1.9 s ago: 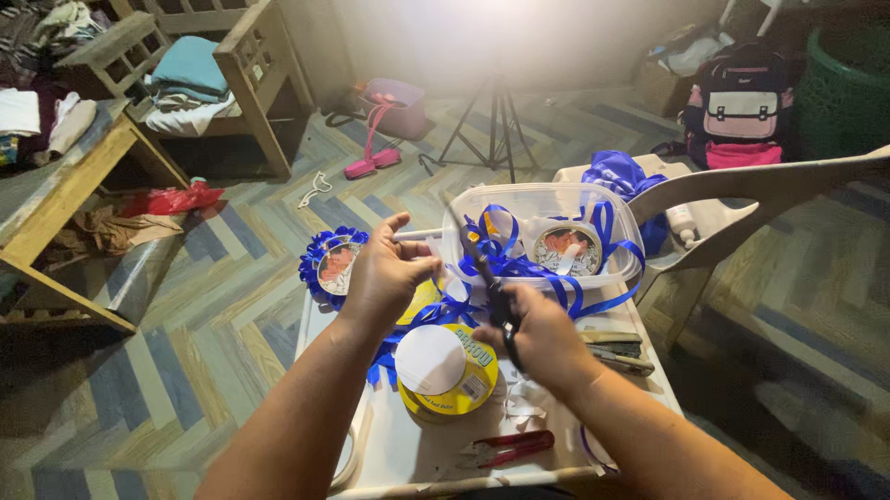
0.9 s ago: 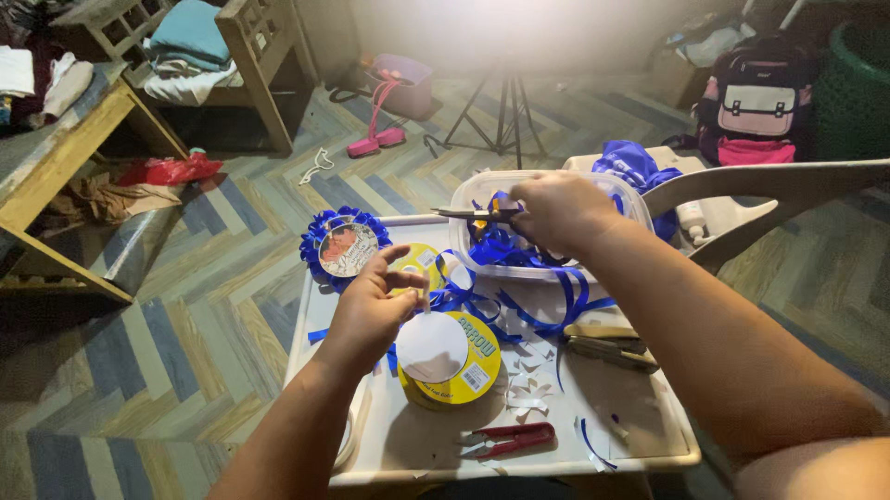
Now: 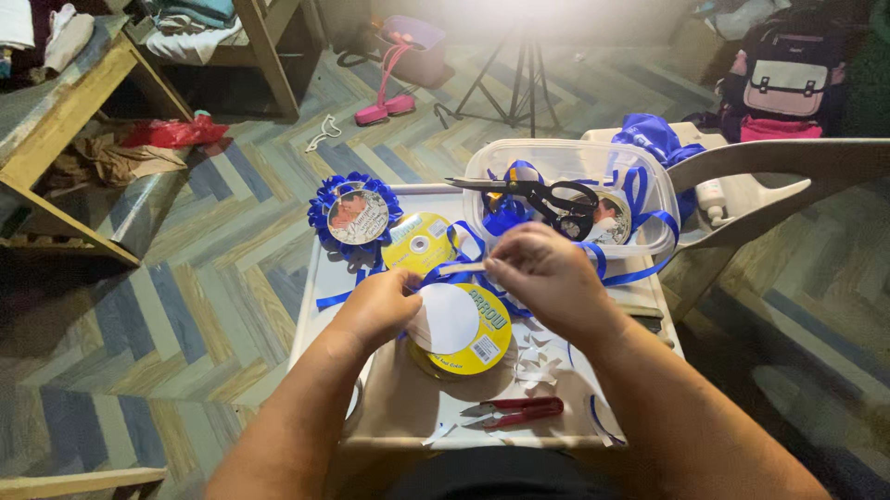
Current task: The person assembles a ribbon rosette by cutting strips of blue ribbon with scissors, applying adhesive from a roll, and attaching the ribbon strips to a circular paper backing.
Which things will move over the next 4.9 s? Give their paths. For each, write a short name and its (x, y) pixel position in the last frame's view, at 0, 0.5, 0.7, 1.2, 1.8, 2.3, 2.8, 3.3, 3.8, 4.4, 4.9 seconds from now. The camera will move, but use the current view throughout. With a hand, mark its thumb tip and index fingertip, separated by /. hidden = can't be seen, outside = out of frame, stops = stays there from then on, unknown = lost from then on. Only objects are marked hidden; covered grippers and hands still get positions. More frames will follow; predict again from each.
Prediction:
white paper circle: (442, 318) (457, 298) (463, 298) (467, 305) (470, 310) (472, 334) (455, 305) (451, 313) (440, 295) (447, 299) (446, 299)
left hand: (416, 299)/(416, 282) (422, 308)/(436, 283) (432, 311)/(446, 282) (435, 317)/(451, 284) (441, 327)/(455, 290) (461, 308)/(467, 295) (430, 294)/(438, 283) (424, 300)/(433, 291) (418, 298)/(421, 274) (424, 305)/(437, 277) (425, 307)/(438, 279)
right hand: (489, 271)/(491, 266) (497, 273)/(495, 271) (491, 276)/(489, 274) (491, 275)/(488, 276) (488, 274)/(491, 277) (478, 295)/(488, 290) (508, 183)/(511, 178) (498, 175)/(499, 173) (493, 246)/(489, 248) (475, 272)/(476, 276) (474, 272)/(479, 278)

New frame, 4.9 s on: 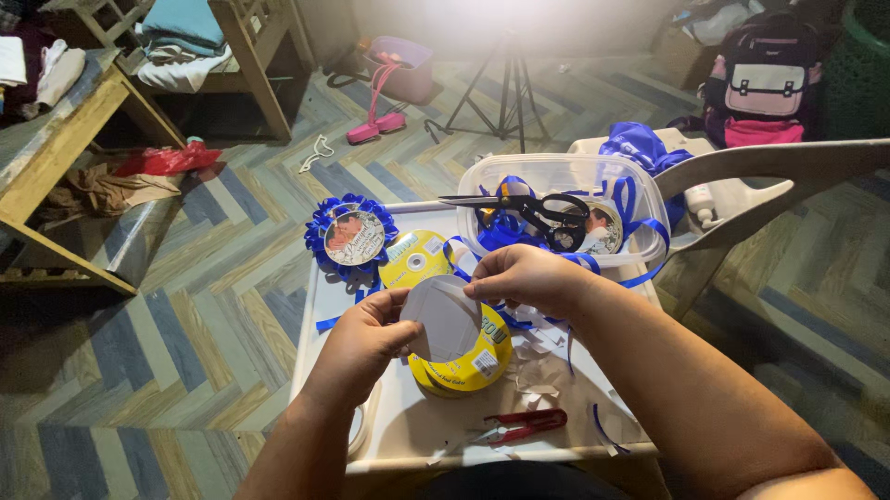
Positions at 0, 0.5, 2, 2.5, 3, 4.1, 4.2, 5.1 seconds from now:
left hand: (419, 328)/(431, 298) (427, 328)/(432, 298) (430, 312)/(448, 306) (424, 317)/(444, 312) stops
right hand: (467, 290)/(472, 295) (465, 295)/(471, 296) (437, 299)/(442, 294) (427, 302)/(436, 300) stops

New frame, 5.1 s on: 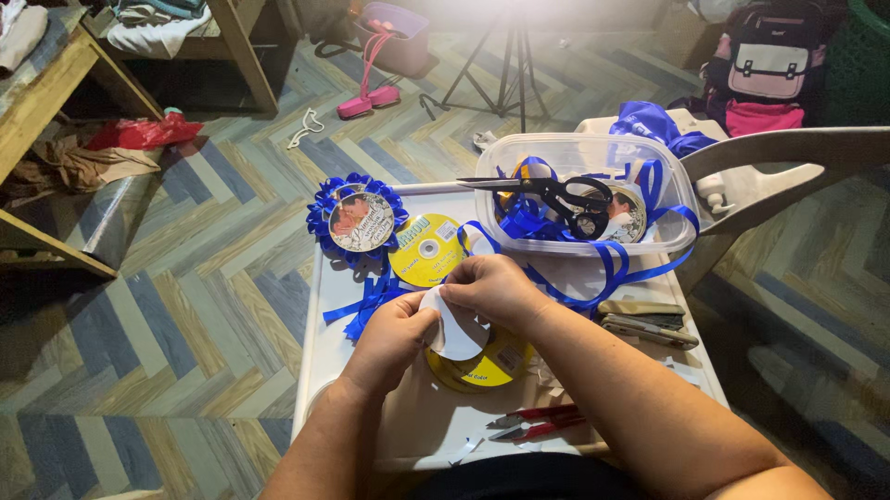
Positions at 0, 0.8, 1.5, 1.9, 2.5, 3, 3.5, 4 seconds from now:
white paper circle: (453, 324) (454, 322) (449, 319) (433, 306) (433, 298) (447, 310) stops
left hand: (438, 311)/(457, 302) (438, 310)/(457, 300) (432, 313)/(451, 297) (415, 305)/(416, 280) (431, 312)/(424, 275) (447, 318)/(460, 297) stops
right hand: (443, 290)/(447, 294) (441, 295)/(441, 289) (452, 286)/(451, 287) (500, 254)/(498, 250) (473, 296)/(474, 288) (456, 283)/(460, 281) stops

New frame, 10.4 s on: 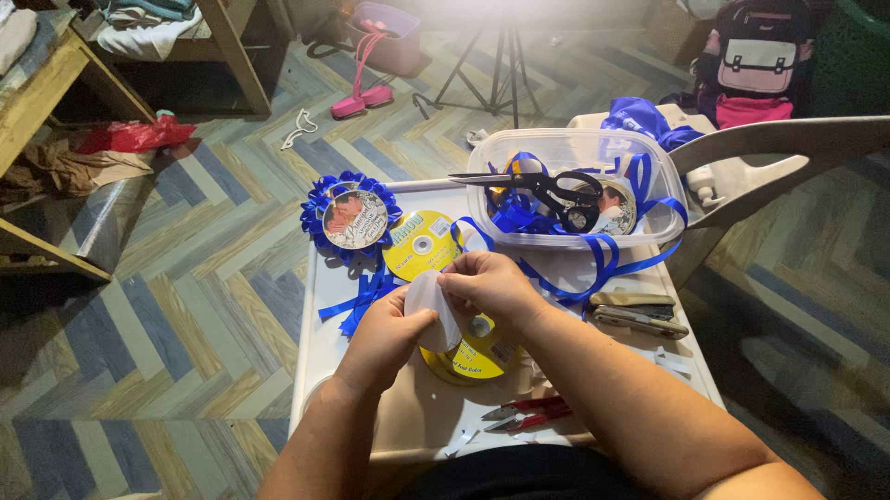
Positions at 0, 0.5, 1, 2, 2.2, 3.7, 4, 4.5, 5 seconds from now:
white paper circle: (432, 311) (433, 311) (433, 311) (433, 311) (433, 311) (416, 291) (427, 296) (435, 303) (436, 302)
left hand: (432, 313)/(446, 292) (432, 312)/(446, 291) (433, 313)/(447, 293) (433, 313)/(446, 294) (435, 312)/(447, 293) (412, 295)/(396, 264) (420, 298)/(423, 273) (433, 318)/(447, 294) (435, 319)/(449, 291)
right hand: (442, 277)/(442, 281) (442, 278)/(442, 282) (443, 279)/(444, 282) (445, 279)/(445, 281) (443, 282)/(444, 281) (460, 287)/(467, 285) (462, 280)/(462, 274) (453, 273)/(456, 276) (455, 270)/(458, 276)

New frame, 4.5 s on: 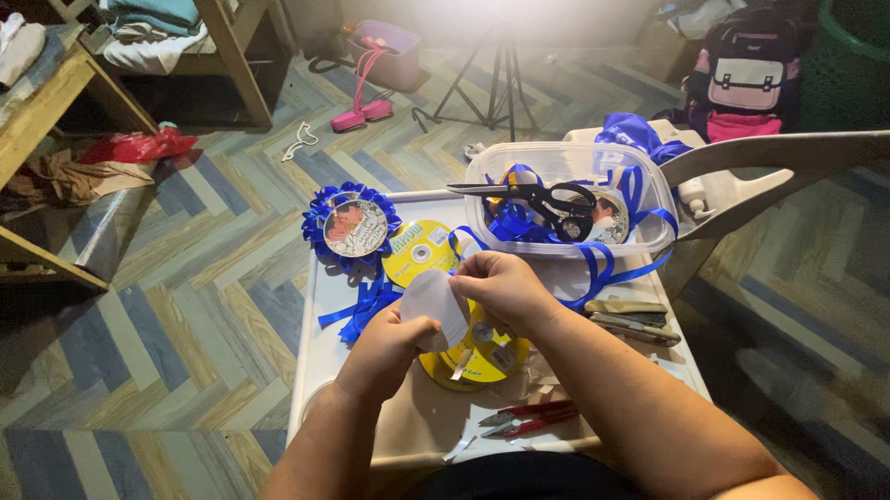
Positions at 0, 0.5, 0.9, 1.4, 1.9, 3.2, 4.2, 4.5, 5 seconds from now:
white paper circle: (434, 310) (435, 308) (436, 308) (435, 309) (435, 310) (459, 323) stops
right hand: (452, 280)/(455, 283) (453, 277)/(456, 282) (454, 279)/(455, 284) (452, 276)/(455, 282) (453, 280)/(453, 283) (460, 296)/(447, 283) (452, 297)/(451, 297) stops

